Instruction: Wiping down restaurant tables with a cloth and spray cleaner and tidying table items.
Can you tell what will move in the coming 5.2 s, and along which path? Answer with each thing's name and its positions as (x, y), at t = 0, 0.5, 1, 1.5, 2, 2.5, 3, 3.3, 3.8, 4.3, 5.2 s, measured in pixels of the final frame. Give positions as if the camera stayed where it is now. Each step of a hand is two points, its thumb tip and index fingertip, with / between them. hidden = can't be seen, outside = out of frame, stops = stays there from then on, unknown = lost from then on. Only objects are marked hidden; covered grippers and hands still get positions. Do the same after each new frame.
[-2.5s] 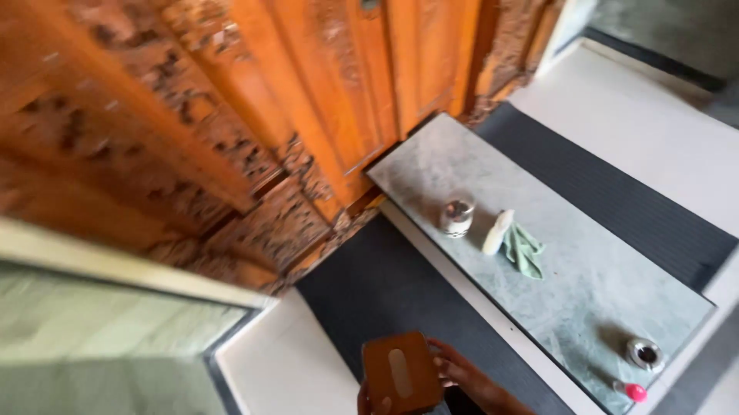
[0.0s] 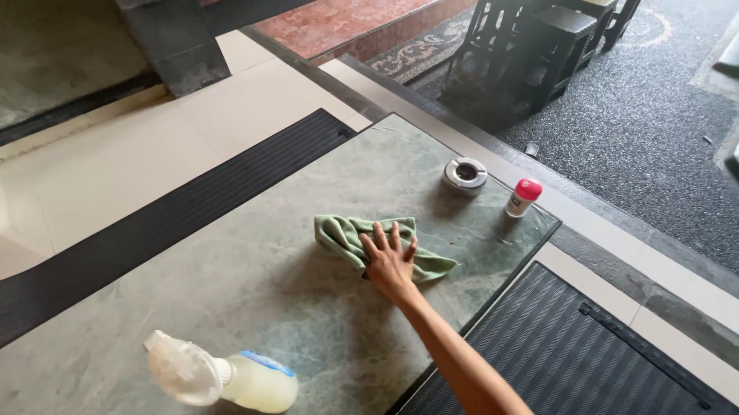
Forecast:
green cloth: (372, 244) (384, 199) (382, 212) (364, 248) (543, 226) (404, 254) (563, 270) (519, 284) (458, 231) (452, 231) (427, 208)
toothpick holder with pink lid: (523, 198) (523, 198) (523, 198) (468, 191) (323, 216) (286, 251) (291, 234) stops
round metal ashtray: (465, 175) (465, 175) (465, 175) (465, 175) (465, 175) (465, 175) (465, 175) (430, 206) (345, 233) (379, 229) (351, 208)
right hand: (366, 261)/(362, 234) (378, 229)/(379, 197) (377, 235)/(379, 219) (346, 279)/(342, 262) (540, 246)/(537, 244) (387, 301)/(375, 272) (578, 272)/(574, 272) (528, 317)/(529, 306) (438, 257)/(437, 242) (435, 259)/(434, 242) (411, 235)/(412, 219)

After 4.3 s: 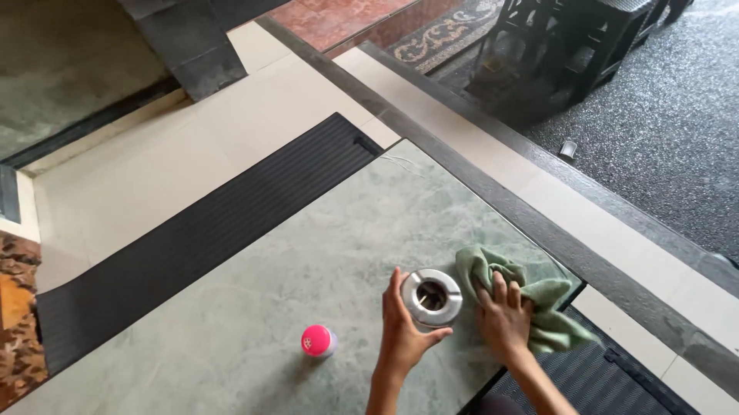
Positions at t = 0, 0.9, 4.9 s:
green cloth: (516, 295) (484, 262) (472, 226)
round metal ashtray: (431, 297) (391, 266) hidden
left hand: (448, 332)/(392, 269) (421, 295)/(360, 250) unknown
right hand: (479, 304)/(479, 284) (450, 273)/(450, 255) (434, 239)/(435, 211)

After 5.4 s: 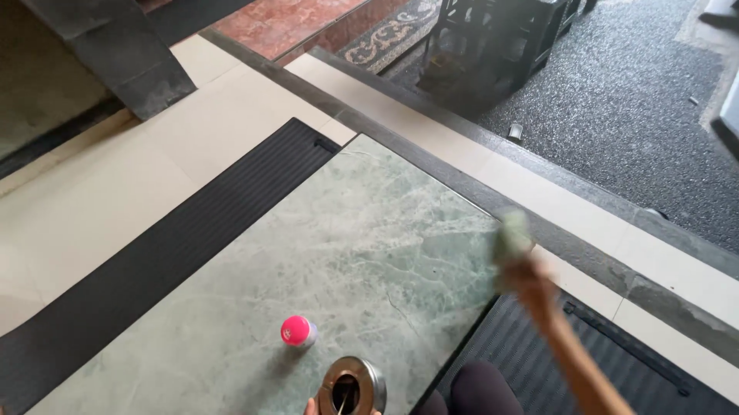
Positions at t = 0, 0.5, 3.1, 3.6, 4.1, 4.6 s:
green cloth: (512, 242) (512, 240) (393, 338) (312, 403) outside (444, 302)
toothpick holder with pink lid: (298, 332) (298, 332) hidden hidden hidden outside
round metal ashtray: hidden (349, 380) (384, 193) stops
right hand: (535, 266)/(507, 267) (487, 246)/(489, 219) (377, 354)/(369, 326) outside/(282, 396) outside (426, 317)/(429, 287)

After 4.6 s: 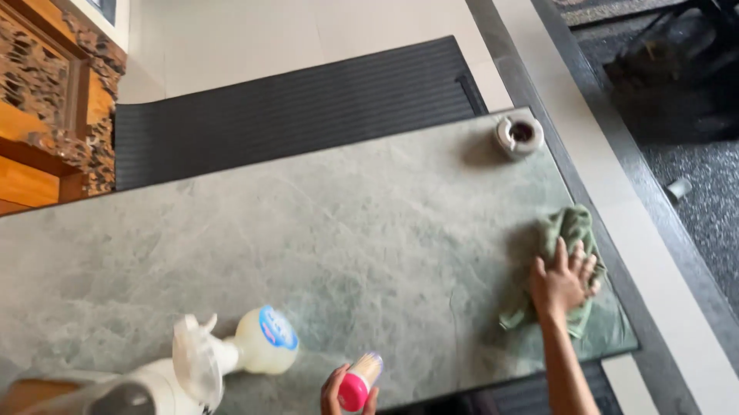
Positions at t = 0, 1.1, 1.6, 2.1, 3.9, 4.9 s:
green cloth: (561, 261) (440, 277) (657, 292) (653, 326) (484, 160) (402, 202)
toothpick holder with pink lid: (359, 383) hidden (453, 291) (571, 267) hidden hidden
tissue box with brown lid: hidden hidden hidden hidden (213, 97) (307, 170)
right hand: (531, 261)/(555, 239) (433, 291)/(429, 257) (660, 286)/(665, 279) (663, 333)/(682, 314) (459, 173)/(462, 157) unknown

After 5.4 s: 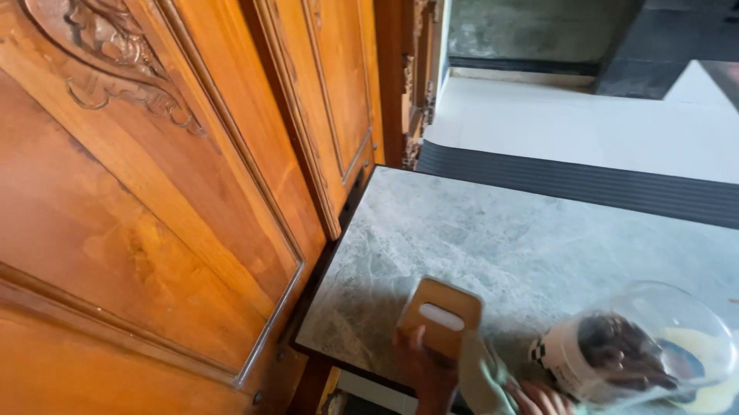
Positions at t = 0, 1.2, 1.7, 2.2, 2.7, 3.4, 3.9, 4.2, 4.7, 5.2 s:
green cloth: (487, 376) (336, 267) (322, 209) (272, 333) (396, 287) (392, 374) (384, 374) (388, 376) (361, 362) (377, 362)
tissue box with brown lid: (440, 319) (173, 343) (149, 378) (125, 411) (187, 334) (246, 317) (254, 314) (273, 305) (270, 291) (270, 291)
checkered cutlery holder with clear cover: (624, 352) (624, 352) (624, 352) (624, 352) (624, 352) (624, 352) (624, 352) (624, 352) (497, 377) (435, 294)
left hand: (472, 351)/(418, 327) (231, 372)/(140, 372) unknown
right hand: (519, 399)/(514, 383) (337, 287)/(342, 257) (299, 216)/(308, 194) (249, 351)/(246, 322) (359, 287)/(375, 259) (388, 401)/(370, 388) (383, 403)/(369, 397) (387, 404)/(373, 391) (361, 393)/(348, 378) outside/(371, 400)

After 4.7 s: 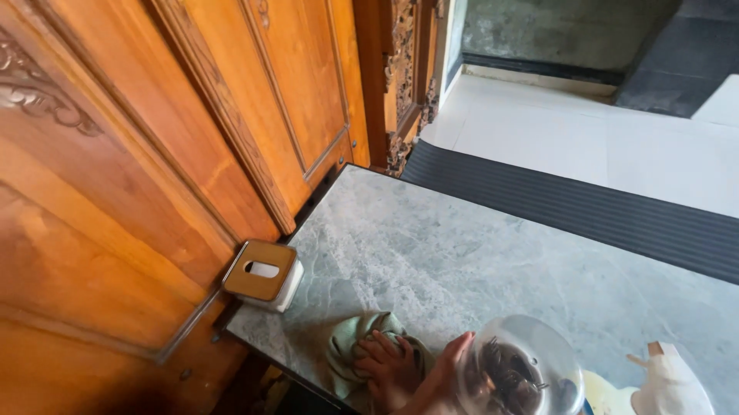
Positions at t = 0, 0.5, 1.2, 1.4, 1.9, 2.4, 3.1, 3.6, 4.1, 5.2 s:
green cloth: (372, 352) (388, 353) (427, 208) (399, 184) (472, 207) (488, 254) (489, 275) (441, 294) (456, 305) (516, 210)
tissue box with brown lid: (263, 274) (263, 274) (263, 274) (263, 274) (263, 274) (263, 274) (310, 245) (288, 255) stops
checkered cutlery holder with clear cover: (516, 371) (456, 280) (338, 193) (339, 193) (333, 175) (333, 151) (325, 175) stops
spray bottle with blue label: (647, 390) (647, 390) (647, 390) (647, 390) (647, 390) (647, 390) (647, 390) (647, 390) (610, 339) hidden
left hand: outside/(435, 356) (462, 327)/(421, 254) (372, 224)/(303, 207) (375, 229)/(306, 213) (371, 211)/(305, 200) (371, 186)/(307, 177) (334, 274)/(320, 248) (427, 305)/(413, 258) (611, 355)/(594, 330) unknown
right hand: (371, 383)/(358, 367) outside/(381, 392) (401, 216)/(401, 191) (366, 196)/(366, 175) (449, 201)/(458, 180) (461, 252)/(474, 228) (464, 269)/(475, 245) (417, 310)/(418, 284) (436, 325)/(437, 293) (490, 219)/(503, 194)

